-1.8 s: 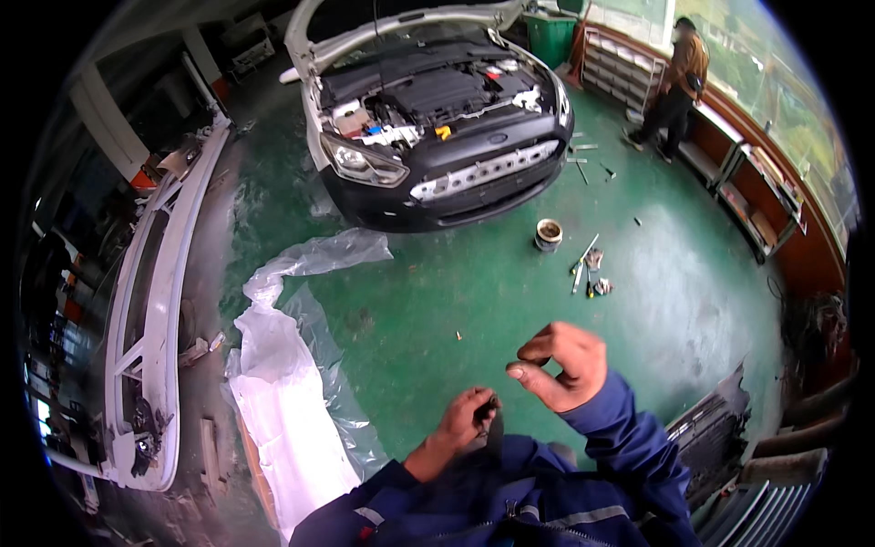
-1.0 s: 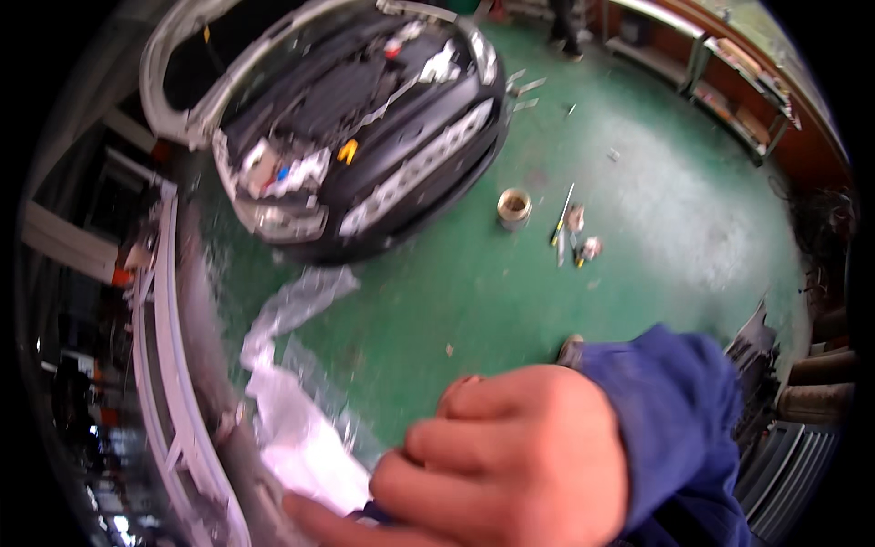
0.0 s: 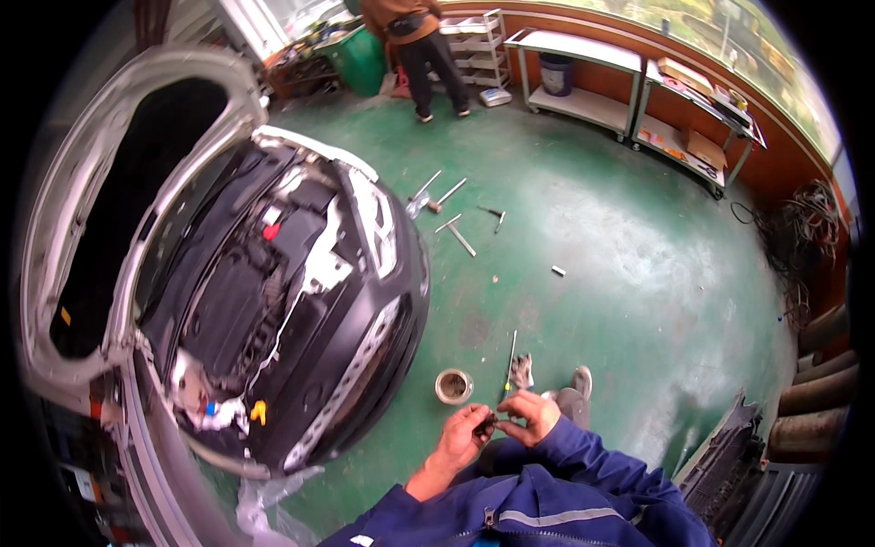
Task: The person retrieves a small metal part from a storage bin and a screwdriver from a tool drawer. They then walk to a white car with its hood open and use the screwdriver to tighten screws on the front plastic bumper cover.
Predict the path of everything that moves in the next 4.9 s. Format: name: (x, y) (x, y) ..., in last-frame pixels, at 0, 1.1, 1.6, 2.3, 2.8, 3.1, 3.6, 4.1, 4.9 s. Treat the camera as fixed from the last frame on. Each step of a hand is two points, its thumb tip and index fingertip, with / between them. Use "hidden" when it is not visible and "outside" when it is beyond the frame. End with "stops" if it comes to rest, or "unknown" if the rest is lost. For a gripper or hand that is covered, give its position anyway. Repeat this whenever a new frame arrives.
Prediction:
small black fastener parts: (485, 425) (451, 116) (395, 105) (341, 84) (297, 91) hidden hidden hidden (254, 85)
left hand: (480, 408)/(488, 410) (449, 114)/(453, 114) (393, 107)/(397, 108) (338, 87)/(341, 87) (294, 92)/(296, 91) (291, 97)/(293, 97) (271, 103)/(273, 102) (259, 93)/(261, 93) (254, 84)/(255, 84)
right hand: (501, 428)/(502, 411) (456, 111)/(455, 108) (396, 99)/(395, 100) (342, 79)/(342, 79) (387, 107)/(392, 109) (357, 108)/(362, 110) (307, 97)/(309, 97) (318, 101)/(319, 102) (294, 91)/(295, 91)

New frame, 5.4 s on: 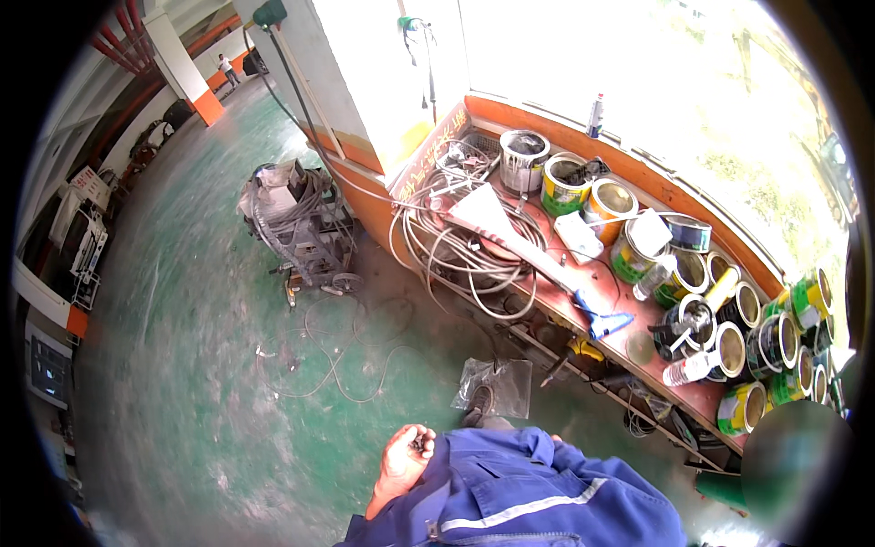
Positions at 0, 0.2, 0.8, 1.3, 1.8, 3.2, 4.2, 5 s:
small black fastener parts: (418, 442) (384, 402) (421, 277) (418, 257) (414, 250) (421, 242) hidden (408, 251)
small clear bag of parts: hidden hidden (461, 140) (461, 140) (461, 140) (461, 140) (470, 140) (466, 158)
left hand: (408, 427)/(419, 428) (373, 386)/(382, 390) (428, 260)/(431, 273) (432, 249)/(433, 261) (427, 243)/(428, 254) (434, 236)/(432, 247) unknown
right hand: (527, 447)/(533, 444) (504, 363)/(510, 359) (507, 297)/(511, 294) (509, 167)/(521, 151) (532, 156)/(534, 154) (477, 169)/(475, 153) (484, 144)/(486, 142) (471, 164)/(474, 162)

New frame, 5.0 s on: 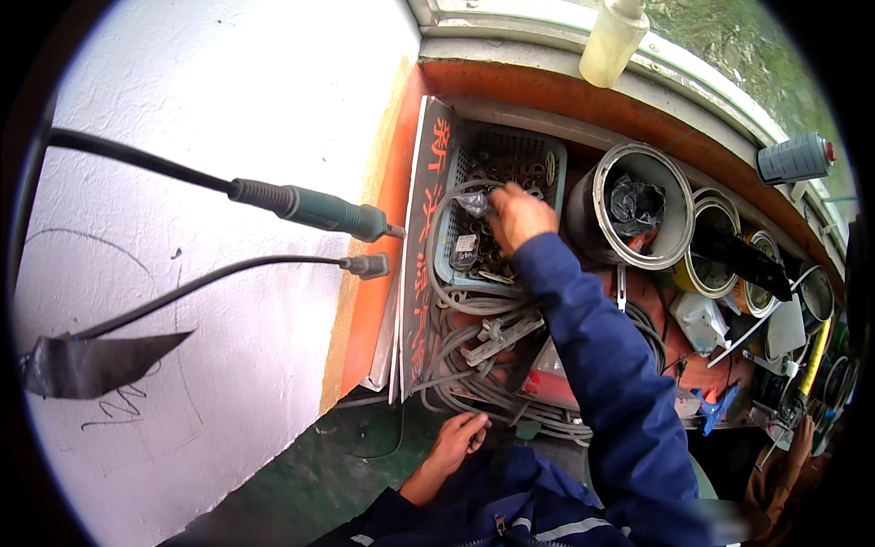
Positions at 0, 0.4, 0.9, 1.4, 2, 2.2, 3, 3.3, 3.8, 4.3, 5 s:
small clear bag of parts: (474, 202) (469, 219) (473, 213) (473, 213) (485, 179) stops
silver metal bracket: (513, 201) (513, 201) (513, 201) (513, 201) (509, 198) (508, 197) (530, 174) (523, 190) stops
right hand: (493, 216)/(497, 205) (486, 258)/(481, 249) (508, 249)/(505, 231) (498, 249)/(501, 232) (512, 182)/(515, 162) (520, 212)/(514, 185) (502, 221)/(484, 197) (522, 209)/(517, 182) (521, 272)/(518, 268) (508, 229)/(506, 215) (537, 258)/(536, 255)

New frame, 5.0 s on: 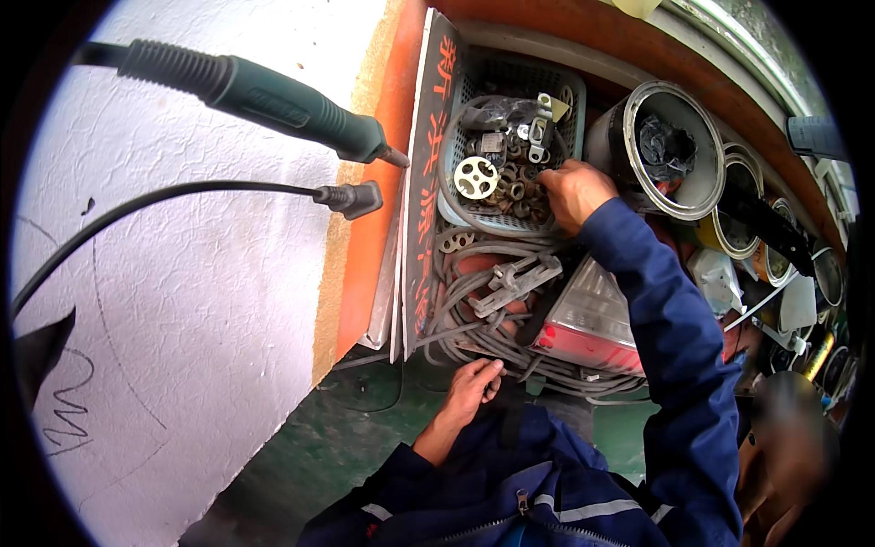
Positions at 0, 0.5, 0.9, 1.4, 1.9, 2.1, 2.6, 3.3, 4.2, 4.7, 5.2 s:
small black fastener parts: (489, 387) (496, 386) (500, 384) (503, 385) (499, 385) (500, 388) (518, 393) (552, 474) (580, 492) (573, 503) (556, 523)
left hand: (497, 362)/(502, 374) (504, 360)/(508, 373) (505, 358)/(512, 372) (508, 361)/(514, 373) (501, 362)/(509, 372) (507, 367)/(515, 374) (525, 371)/(526, 378) (559, 458)/(556, 462) (585, 488)/(583, 484) (580, 503)/(574, 501) (562, 523)/(558, 521)
right hand: (546, 200)/(545, 197) (542, 252)/(522, 228) (577, 318)/(570, 300) (552, 254)/(556, 209) (489, 252)/(476, 209) (544, 340)/(536, 313) (547, 416)/(554, 393) (554, 483)/(563, 477) (583, 500)/(588, 496) (575, 506)/(577, 503) (563, 525)/(567, 523)

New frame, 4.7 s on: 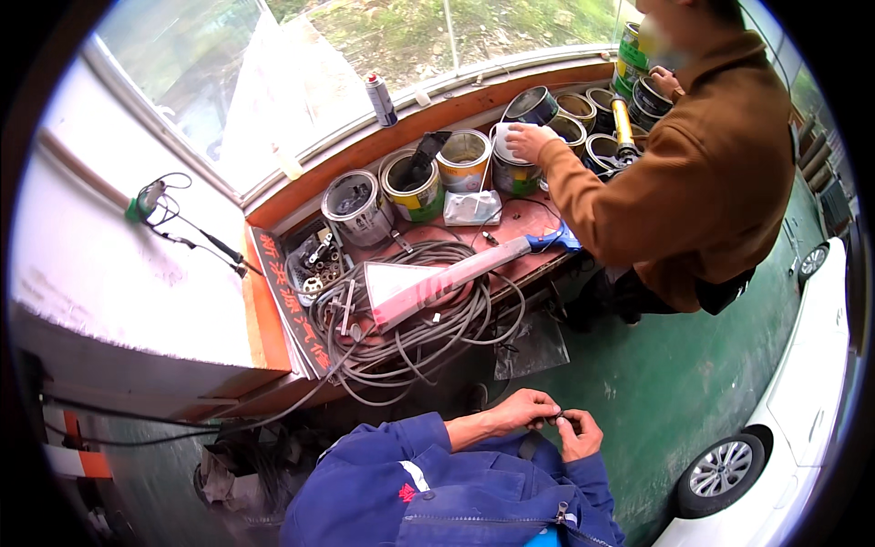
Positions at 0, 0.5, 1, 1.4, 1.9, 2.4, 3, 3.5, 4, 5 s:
small black fastener parts: (556, 417) (585, 456) (588, 448) (594, 440) (600, 435) (673, 435) (737, 406) (790, 331) (803, 295) (809, 219)
left hand: (558, 408)/(556, 415) (585, 448)/(585, 453) (588, 441)/(589, 442) (592, 434)/(594, 435) (600, 425)/(602, 428) (676, 425)/(673, 431) (745, 396)/(741, 400) (793, 326)/(791, 331) (804, 290)/(803, 294) (809, 216)/(809, 220)
right hand: (564, 418)/(566, 415) (594, 450)/(596, 446) (595, 447)/(596, 439) (602, 440)/(603, 431) (608, 433)/(609, 427) (677, 433)/(680, 426) (740, 406)/(741, 400) (725, 449)/(724, 450) (757, 393)/(756, 395) (779, 318)/(778, 321)

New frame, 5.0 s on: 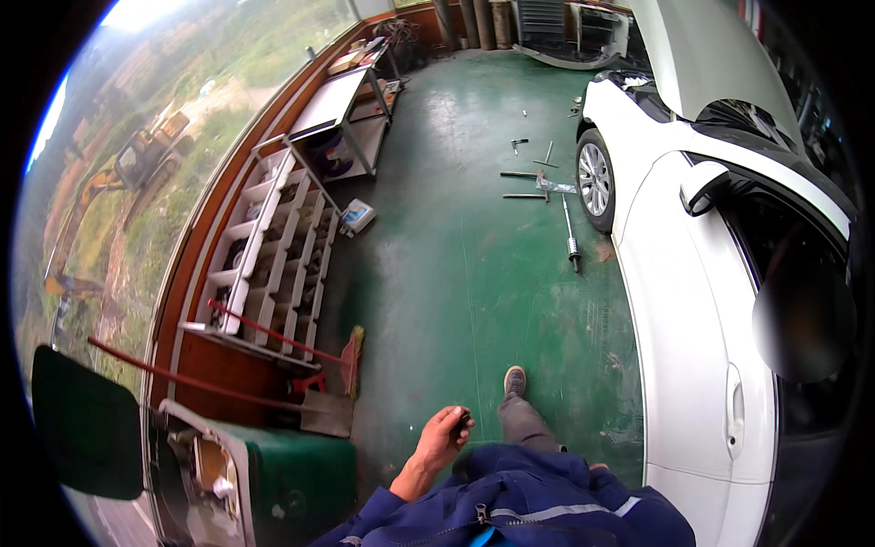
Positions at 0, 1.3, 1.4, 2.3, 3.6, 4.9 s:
small black fastener parts: (461, 424) hidden hidden (481, 37) (483, 11) hidden
left hand: (457, 411)/(465, 415) (441, 92)/(443, 98) (438, 85)/(439, 88) (482, 35)/(483, 36) (483, 10)/(485, 11) (517, 9)/(516, 9)
right hand: (581, 485)/(586, 478) (524, 211)/(529, 214) (524, 174)/(528, 178) (531, 142)/(537, 147) (530, 75)/(531, 77) (550, 4)/(547, 6)

